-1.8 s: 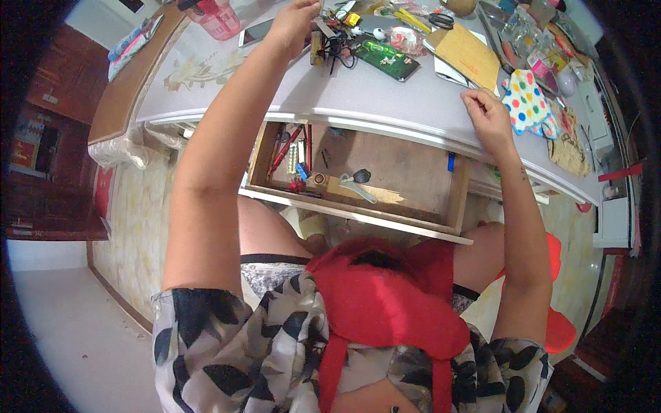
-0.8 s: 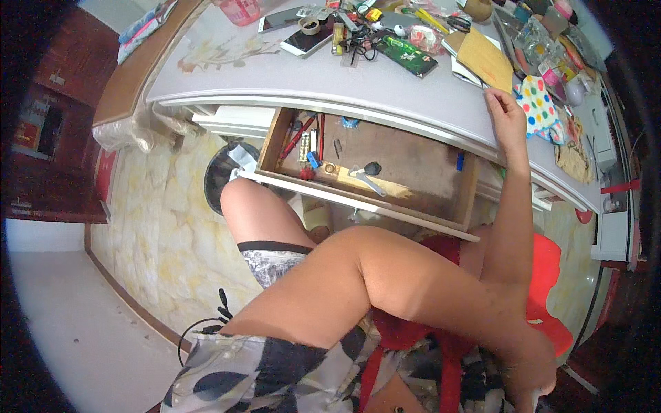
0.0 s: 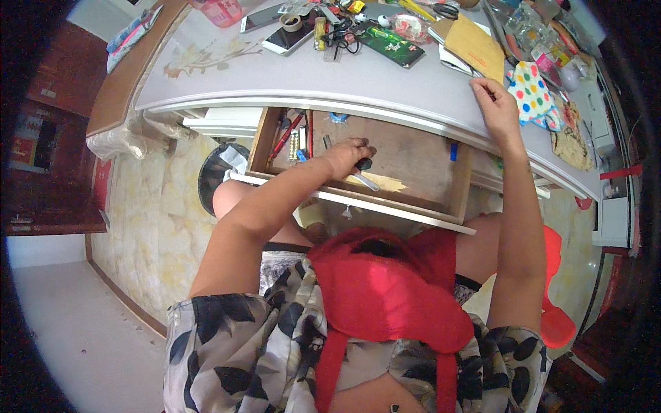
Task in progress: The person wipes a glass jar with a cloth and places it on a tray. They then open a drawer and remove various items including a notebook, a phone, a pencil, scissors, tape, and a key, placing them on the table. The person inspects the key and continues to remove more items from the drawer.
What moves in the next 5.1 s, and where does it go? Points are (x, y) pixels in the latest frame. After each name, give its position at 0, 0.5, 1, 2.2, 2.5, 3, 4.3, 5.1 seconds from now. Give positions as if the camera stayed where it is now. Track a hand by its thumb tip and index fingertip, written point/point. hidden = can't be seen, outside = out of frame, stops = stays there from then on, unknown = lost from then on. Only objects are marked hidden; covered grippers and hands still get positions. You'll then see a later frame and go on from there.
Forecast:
red utility knife: (286, 136) (286, 136) (286, 136) (286, 136) (286, 136) hidden (280, 87) (303, 24)
pill blister pack: (294, 145) (294, 145) (294, 145) hidden hidden hidden (287, 99) hidden
left hand: (358, 170)/(373, 151) (354, 163)/(362, 151) (351, 178)/(355, 169) outside/(339, 5) (340, 21)/(345, 36) (300, 141)/(289, 122) (287, 111)/(290, 108) (312, 86)/(313, 101)

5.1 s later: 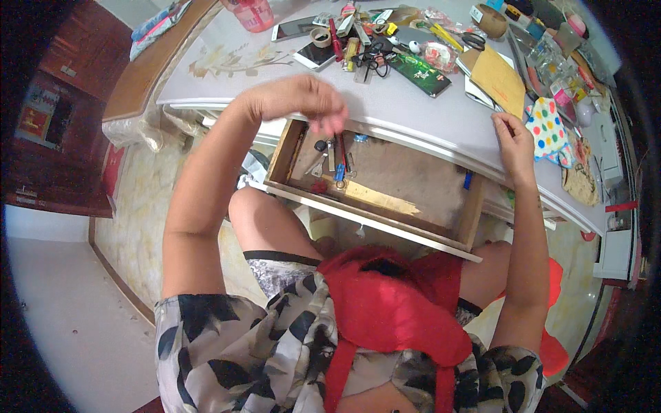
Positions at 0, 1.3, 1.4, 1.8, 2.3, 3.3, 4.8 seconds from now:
red pencil: (343, 151) (359, 164) (355, 176) (355, 34) hidden hidden hidden
left hand: (341, 107)/(340, 121) (331, 178)/(335, 163) (315, 181)/(322, 171) (333, 77)/(333, 68) (359, 23)/(347, 27) (337, 180)/(333, 167) (327, 201)/(340, 178)

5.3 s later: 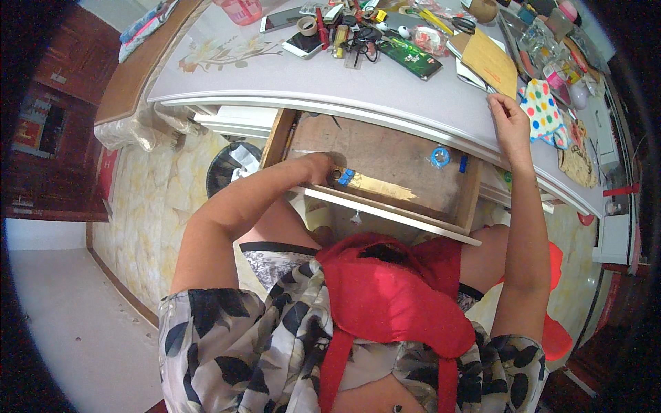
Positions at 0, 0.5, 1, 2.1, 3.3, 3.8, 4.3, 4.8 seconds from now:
silver key: hidden hidden hidden hidden (434, 140) (432, 142) (432, 130) (437, 125)
left hand: (322, 188)/(340, 173) (326, 193)/(342, 178) (325, 189)/(329, 180) (353, 4)/(359, 1) (413, 111)/(425, 100) (402, 108)/(421, 97) (391, 105)/(418, 116) (416, 123)/(431, 125)
right hand: (493, 100)/(491, 98) (494, 100)/(492, 99) (494, 100)/(493, 99) (492, 102)/(491, 100) (454, 140)/(445, 133) (457, 142)/(436, 134) (453, 139)/(435, 130) (454, 140)/(441, 129)

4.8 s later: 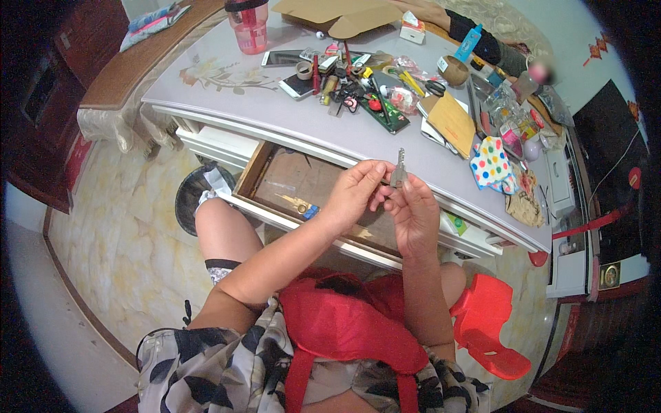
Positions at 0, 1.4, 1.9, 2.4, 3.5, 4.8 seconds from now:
silver key: (399, 170) (549, 166) (607, 212) (600, 211) hidden (384, 193)
left hand: (382, 167)/(393, 170) outside outside outside outside (372, 196)/(380, 209)
right hand: (412, 183)/(401, 173) (554, 180)/(548, 163) (606, 226)/(605, 204) (600, 221)/(599, 206) (584, 209)/(588, 212) (396, 197)/(388, 181)

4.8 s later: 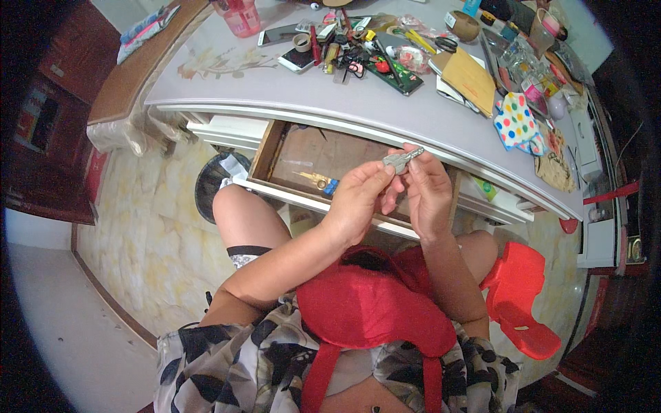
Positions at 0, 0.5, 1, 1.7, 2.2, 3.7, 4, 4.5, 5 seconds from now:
silver key: (401, 160) (400, 164) (397, 170) (400, 174) (398, 177) (406, 176) (397, 175) (393, 174) (391, 163)
left hand: (388, 164)/(398, 178) (382, 165)/(394, 174) (391, 178)/(395, 163) (384, 172)/(397, 171) (383, 171)/(398, 174) (395, 181)/(405, 177) (395, 185)/(397, 170) (387, 179)/(384, 162) (371, 160)/(380, 155)

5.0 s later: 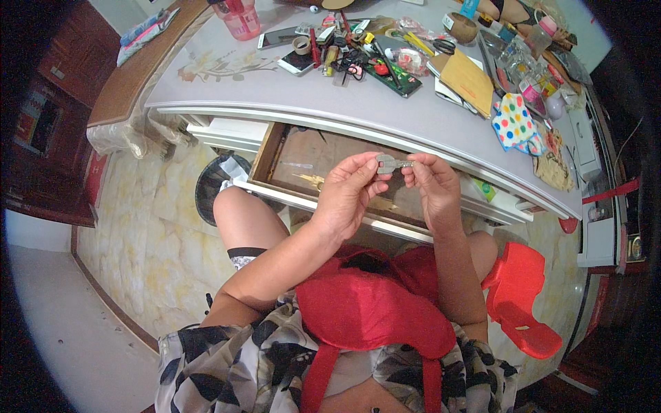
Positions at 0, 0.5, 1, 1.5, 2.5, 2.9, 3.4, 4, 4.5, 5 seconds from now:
silver key: (390, 164) (389, 165) (390, 168) (395, 170) (395, 173) (395, 187) (405, 189) (355, 186) (362, 186) (355, 187)
left hand: (371, 161)/(379, 156) (370, 161)/(377, 164) (370, 163)/(378, 172) (373, 166)/(382, 178) (395, 183)/(391, 172) (403, 197)/(396, 192) (404, 194)/(409, 196) (356, 152)/(360, 189) (341, 145)/(386, 142) (343, 157)/(385, 146)
right hand: (418, 165)/(410, 158) (417, 164)/(408, 156) (418, 165)/(407, 157) (423, 164)/(409, 155) (410, 171)/(404, 157) (400, 178)/(398, 169) (413, 164)/(405, 171) (458, 123)/(456, 115) (452, 114)/(454, 118) (451, 116)/(454, 117)

